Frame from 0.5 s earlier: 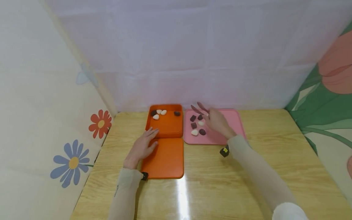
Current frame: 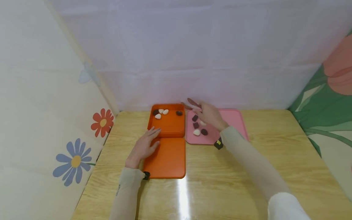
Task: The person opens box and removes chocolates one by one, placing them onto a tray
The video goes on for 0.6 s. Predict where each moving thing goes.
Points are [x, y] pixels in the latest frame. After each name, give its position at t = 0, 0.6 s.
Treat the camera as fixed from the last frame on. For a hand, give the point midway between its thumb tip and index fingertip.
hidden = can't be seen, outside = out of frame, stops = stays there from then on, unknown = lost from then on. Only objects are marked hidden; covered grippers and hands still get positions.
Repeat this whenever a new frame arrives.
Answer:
pink-brown tongs: [193, 106] [184, 106]
right hand: [189, 110] [182, 111]

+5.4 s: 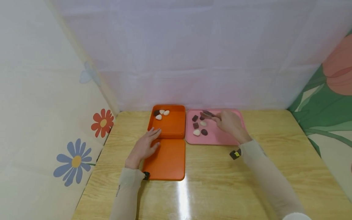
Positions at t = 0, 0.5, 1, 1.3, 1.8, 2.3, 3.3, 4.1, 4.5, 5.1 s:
pink-brown tongs: [210, 116] [217, 119] [220, 122] [220, 123] [219, 123] [218, 121] [195, 114] [181, 110] [176, 110] [170, 114]
dark oval chocolate: [205, 113] [212, 117] [214, 120] [214, 121] [212, 122] stops
right hand: [207, 120] [214, 124] [215, 127] [216, 128] [214, 128] [214, 126] [193, 119] [177, 113] [174, 116] [167, 119]

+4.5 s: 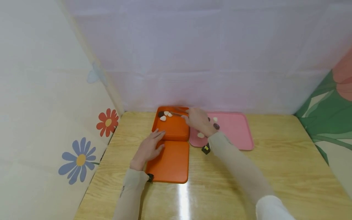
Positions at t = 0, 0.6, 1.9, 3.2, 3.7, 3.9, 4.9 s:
pink-brown tongs: [180, 112] [175, 116] [171, 120] [167, 121] [167, 121] [168, 121] [178, 122]
right hand: [178, 118] [172, 121] [168, 125] [166, 126] [166, 127] [167, 127] [175, 126]

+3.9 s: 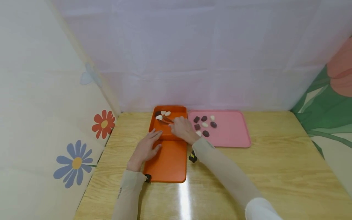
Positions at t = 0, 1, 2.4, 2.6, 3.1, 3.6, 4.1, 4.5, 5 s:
pink-brown tongs: [167, 121] [177, 122] [203, 131] [206, 133] [211, 133] [216, 134] [219, 135] stops
white heart chocolate: [159, 117] [168, 118] [192, 124] [195, 125] [200, 125] [205, 126] [209, 128] [210, 129] [212, 130]
right hand: [166, 127] [175, 126] [198, 137] [203, 140] [207, 136] [212, 138] [216, 139] [217, 139] [219, 141]

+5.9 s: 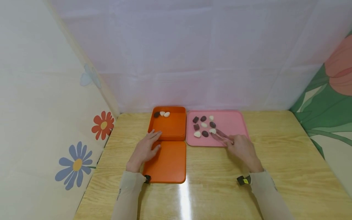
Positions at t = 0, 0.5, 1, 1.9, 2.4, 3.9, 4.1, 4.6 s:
pink-brown tongs: [222, 137] [222, 137] [222, 138] [223, 136] [223, 135] [207, 123] [203, 122] [196, 119]
right hand: [220, 142] [220, 142] [220, 143] [222, 143] [220, 143] [204, 130] [200, 130] [192, 124]

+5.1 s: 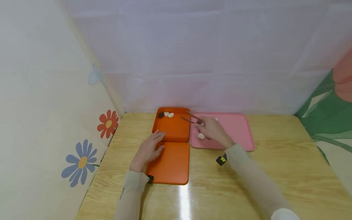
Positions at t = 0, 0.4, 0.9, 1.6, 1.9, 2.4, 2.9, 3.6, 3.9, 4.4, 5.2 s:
pink-brown tongs: [192, 119] [187, 117] [182, 115] [179, 115] [178, 115] [177, 115] [176, 116] [176, 116] [179, 116] [184, 118] [199, 116]
white heart chocolate: [171, 115] [171, 115] [171, 115] [171, 115] [171, 115] [171, 115] [171, 114] [171, 114] [173, 114] [177, 114] [192, 112]
right hand: [186, 123] [183, 123] [180, 123] [176, 123] [175, 123] [173, 123] [172, 123] [174, 123] [175, 124] [181, 124] [194, 122]

